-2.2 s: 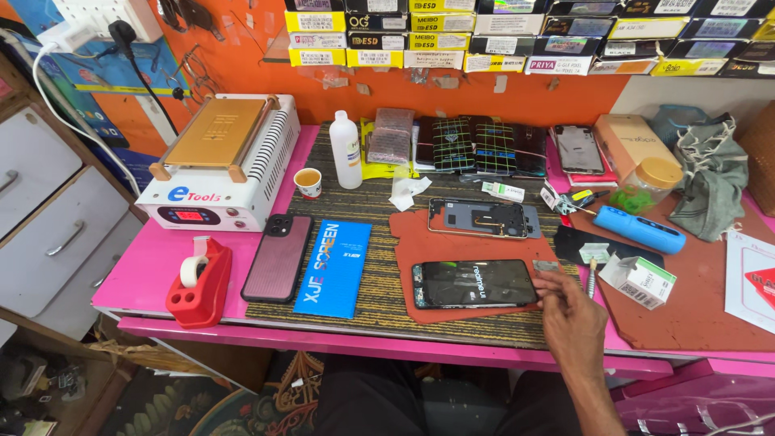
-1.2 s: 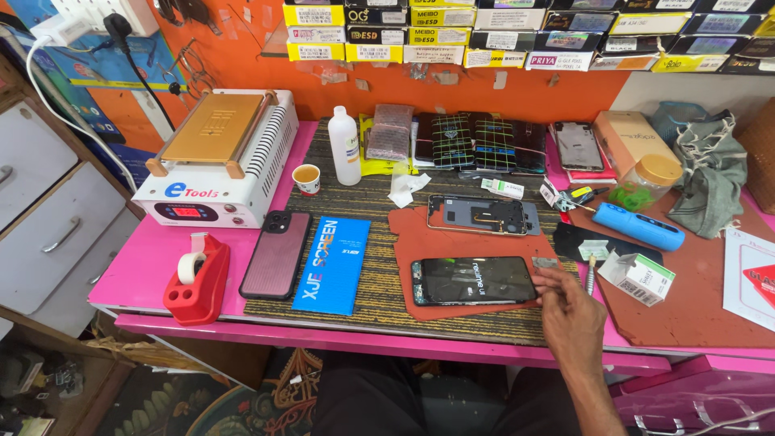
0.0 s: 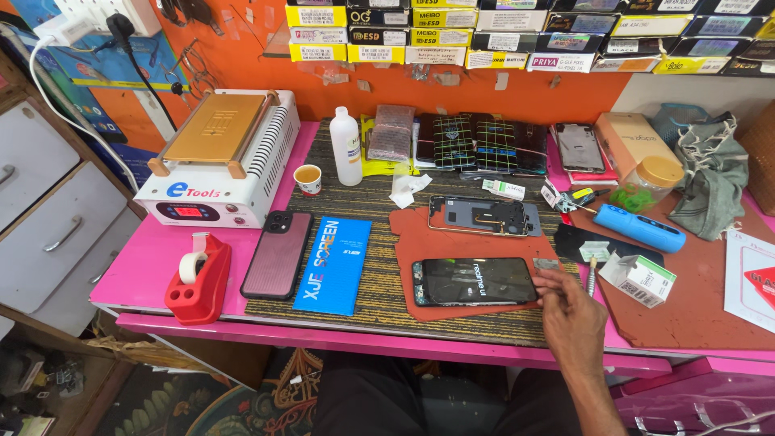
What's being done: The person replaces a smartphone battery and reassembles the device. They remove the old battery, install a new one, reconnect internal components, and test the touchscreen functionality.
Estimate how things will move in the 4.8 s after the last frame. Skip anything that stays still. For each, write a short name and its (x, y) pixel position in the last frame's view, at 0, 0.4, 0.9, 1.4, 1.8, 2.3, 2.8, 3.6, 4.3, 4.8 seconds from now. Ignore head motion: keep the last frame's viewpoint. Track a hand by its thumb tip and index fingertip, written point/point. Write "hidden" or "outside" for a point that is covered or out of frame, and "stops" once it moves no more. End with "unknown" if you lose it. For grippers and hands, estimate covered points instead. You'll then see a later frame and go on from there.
left hand: (304, 423)/(298, 431) (309, 423)/(303, 432) (298, 390)/(291, 400) (336, 355)/(325, 364) (418, 341)/(405, 288) (439, 321)/(417, 240) (437, 318)/(414, 234) (436, 311)/(410, 234) (433, 315)/(413, 237) (432, 316)/(416, 240)
right hand: (550, 290)/(542, 272) (550, 290)/(542, 272) (552, 290)/(543, 271) (550, 290)/(542, 271) (549, 290)/(542, 272) (549, 290)/(540, 271) (536, 287)/(531, 272) stops

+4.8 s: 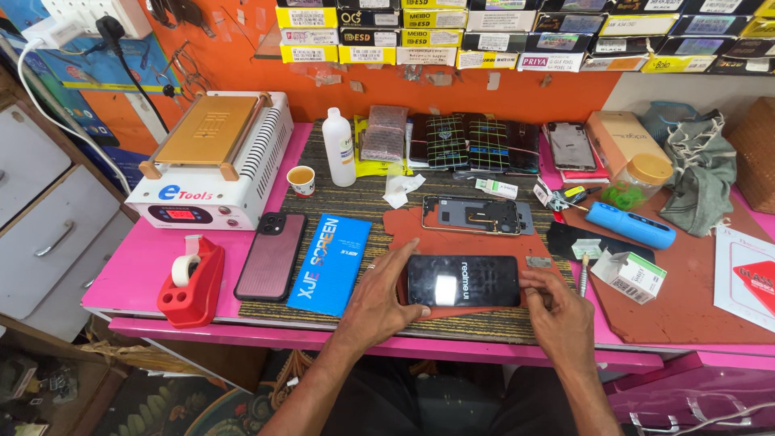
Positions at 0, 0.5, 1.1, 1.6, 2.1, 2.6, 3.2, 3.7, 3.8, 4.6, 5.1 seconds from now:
right hand: (530, 289)/(525, 272) (529, 288)/(524, 273) (530, 289)/(525, 273) (506, 299)/(503, 274) (532, 288)/(530, 283) (524, 292)/(528, 281) (524, 293)/(529, 278) (512, 300)/(513, 280) (486, 313)/(482, 291) (457, 325)/(451, 284) (438, 324)/(427, 287)

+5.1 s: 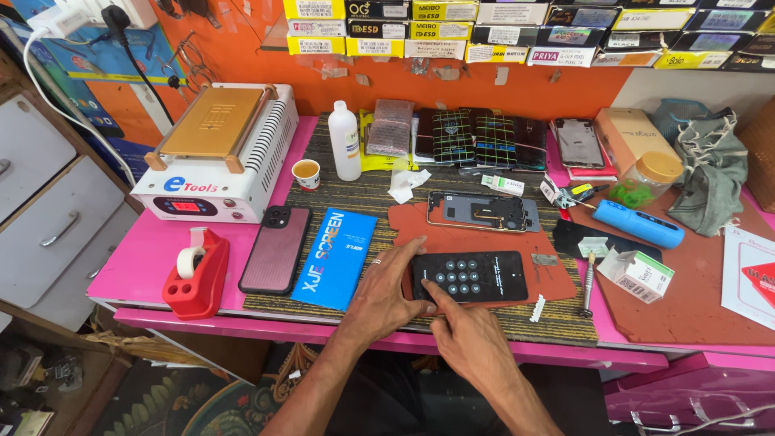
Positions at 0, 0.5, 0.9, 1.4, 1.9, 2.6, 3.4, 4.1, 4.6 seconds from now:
right hand: (440, 319)/(429, 282) (441, 323)/(430, 283) (446, 328)/(434, 285) (449, 327)/(441, 283) (438, 313)/(433, 276) (448, 317)/(444, 275) (455, 313)/(461, 275) (481, 307)/(495, 271) (437, 314)/(435, 274)

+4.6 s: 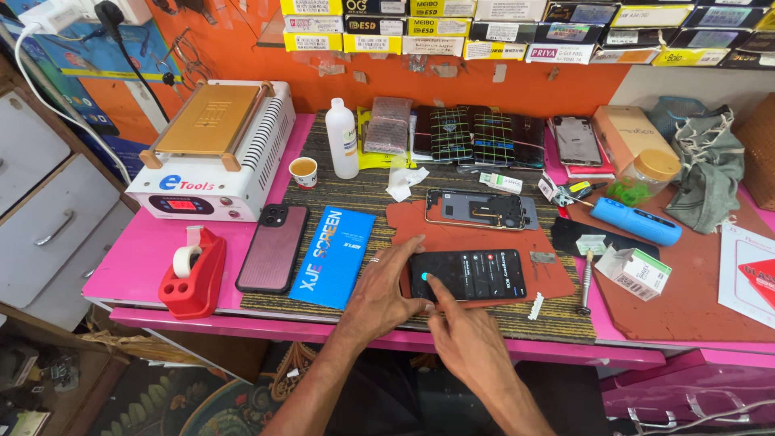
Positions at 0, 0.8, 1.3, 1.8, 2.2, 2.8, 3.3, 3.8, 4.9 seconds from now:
right hand: (436, 312)/(434, 273) (458, 305)/(460, 266) (461, 296)/(464, 262) (463, 313)/(462, 285) (454, 315)/(454, 281) (447, 297)/(450, 263) (449, 308)/(449, 278) (451, 315)/(449, 286) (446, 303)/(437, 277)

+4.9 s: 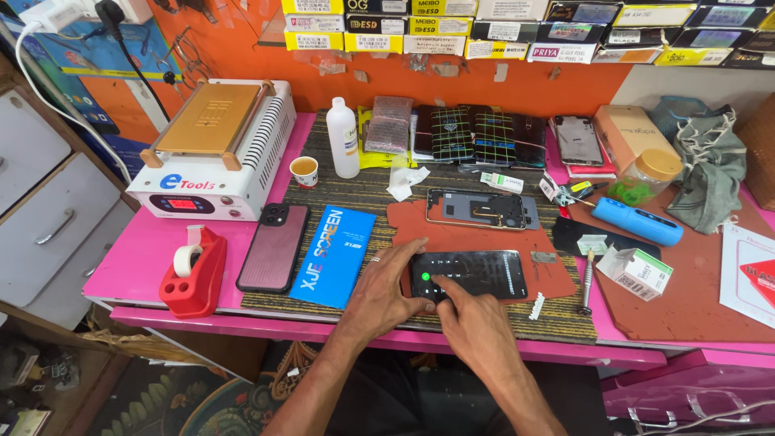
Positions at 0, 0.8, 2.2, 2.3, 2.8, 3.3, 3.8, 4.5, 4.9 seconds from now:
left hand: (434, 313)/(421, 239) (433, 312)/(421, 240) (433, 313)/(419, 239) (434, 313)/(420, 239) (435, 312)/(420, 239) (435, 314)/(422, 240) (436, 314)/(421, 240) (434, 315)/(428, 273) (434, 315)/(425, 273)
right hand: (447, 302)/(438, 277) (448, 315)/(439, 294) (464, 316)/(457, 276) (472, 318)/(464, 283) (480, 319)/(474, 279) (506, 327)/(522, 289) (493, 327)/(502, 285) (478, 330)/(482, 280) (479, 333)/(485, 282)

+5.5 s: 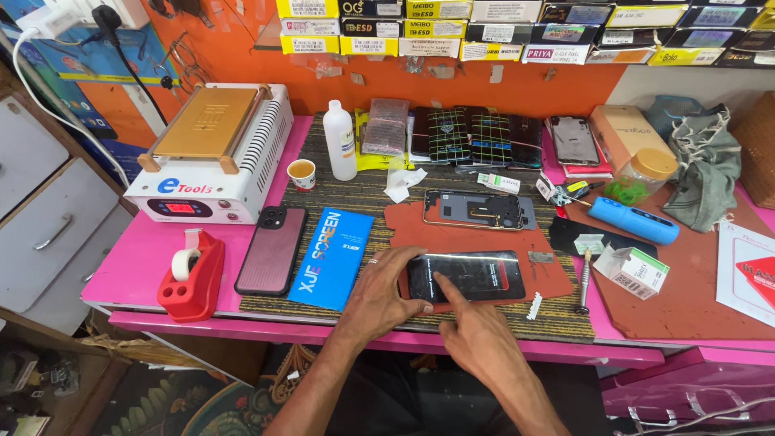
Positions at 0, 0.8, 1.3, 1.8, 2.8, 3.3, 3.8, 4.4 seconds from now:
left hand: (431, 314)/(422, 250) (434, 314)/(422, 249) (431, 313)/(421, 248) (434, 314)/(426, 274) (433, 308)/(419, 246) (433, 311)/(421, 274) (431, 311)/(425, 256) (434, 312)/(424, 252)
right hand: (447, 326)/(447, 269) (504, 310)/(529, 266) (456, 344)/(446, 294) (457, 344)/(448, 289) (488, 314)/(487, 272) (481, 316)/(481, 271) (456, 323)/(451, 272) (480, 313)/(497, 264)

